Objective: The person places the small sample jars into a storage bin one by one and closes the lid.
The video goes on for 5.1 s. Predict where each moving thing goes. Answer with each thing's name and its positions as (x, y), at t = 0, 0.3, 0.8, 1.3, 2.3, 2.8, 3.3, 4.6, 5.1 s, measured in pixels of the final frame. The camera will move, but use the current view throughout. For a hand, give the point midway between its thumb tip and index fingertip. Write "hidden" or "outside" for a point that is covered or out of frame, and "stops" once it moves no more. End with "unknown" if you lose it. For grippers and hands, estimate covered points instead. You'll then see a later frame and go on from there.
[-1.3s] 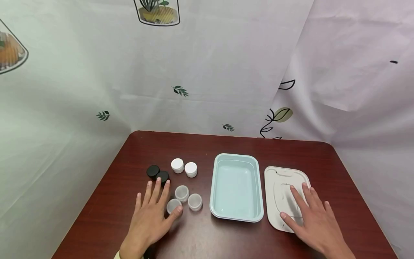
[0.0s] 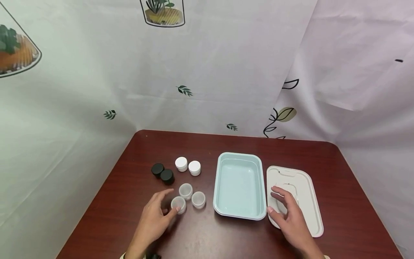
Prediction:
clear plastic sample jar: (179, 206) (179, 206) (179, 205) (179, 204) (214, 172) (241, 168) (248, 170) stops
left hand: (172, 201) (173, 203) (175, 204) (176, 205) (213, 174) (240, 167) (248, 170) (235, 159) (195, 174)
right hand: (269, 199) (266, 200) (257, 204) stops

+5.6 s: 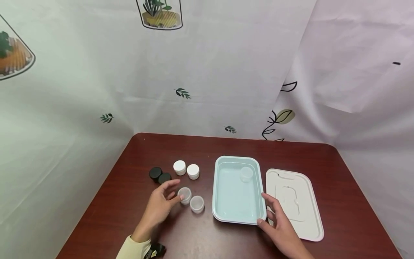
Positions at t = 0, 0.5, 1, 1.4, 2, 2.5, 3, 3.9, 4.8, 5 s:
clear plastic sample jar: (184, 195) (185, 195) (184, 194) (185, 183) (223, 170) (241, 178) (248, 186) stops
left hand: (178, 189) (182, 195) (180, 194) (180, 183) (220, 170) (240, 178) (247, 189) (246, 186) (204, 181) (199, 186)

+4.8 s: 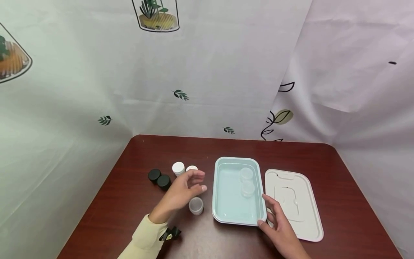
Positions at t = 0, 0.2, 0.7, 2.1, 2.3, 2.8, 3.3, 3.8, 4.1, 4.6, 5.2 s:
clear plastic sample jar: (196, 206) (196, 206) (196, 206) (203, 185) (212, 184) (238, 189) (247, 196) (251, 202) stops
left hand: (202, 183) (198, 187) (195, 203) (200, 185) (211, 185) (237, 190) (247, 200) (252, 205) (251, 204) (250, 203) (231, 184)

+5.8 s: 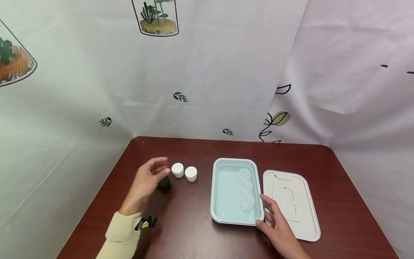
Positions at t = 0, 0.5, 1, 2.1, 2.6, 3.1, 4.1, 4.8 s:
black sample jar: (155, 176) (155, 176) (154, 176) (148, 172) (169, 165) (199, 164) (243, 203) (244, 210)
left hand: (164, 166) (138, 175) (147, 177) (140, 172) (162, 165) (194, 163) (240, 205) (241, 212)

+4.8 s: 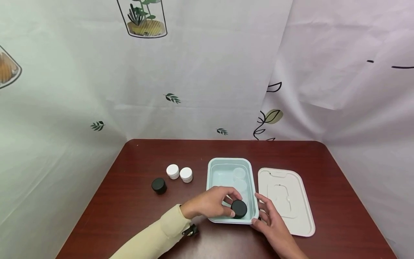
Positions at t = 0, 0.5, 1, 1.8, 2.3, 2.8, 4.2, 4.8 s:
black sample jar: (158, 186) (158, 186) (158, 186) (158, 186) (158, 186) (158, 186) (170, 173) (209, 166)
left hand: (236, 212) (238, 214) (240, 215) (226, 193) (173, 173) (151, 183) (166, 174) (206, 168)

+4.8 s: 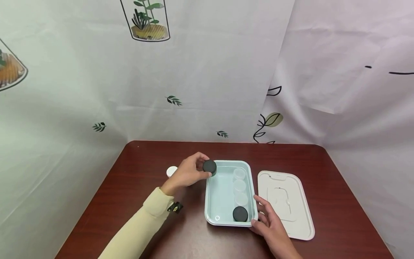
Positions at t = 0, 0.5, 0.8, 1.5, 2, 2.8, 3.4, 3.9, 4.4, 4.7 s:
black sample jar: (210, 168) (224, 172) (226, 173) (229, 176) (228, 176) stops
left hand: (207, 170) (221, 173) (224, 174) (223, 176) (223, 172) (186, 153) (164, 165) (167, 172) (169, 175) (167, 172)

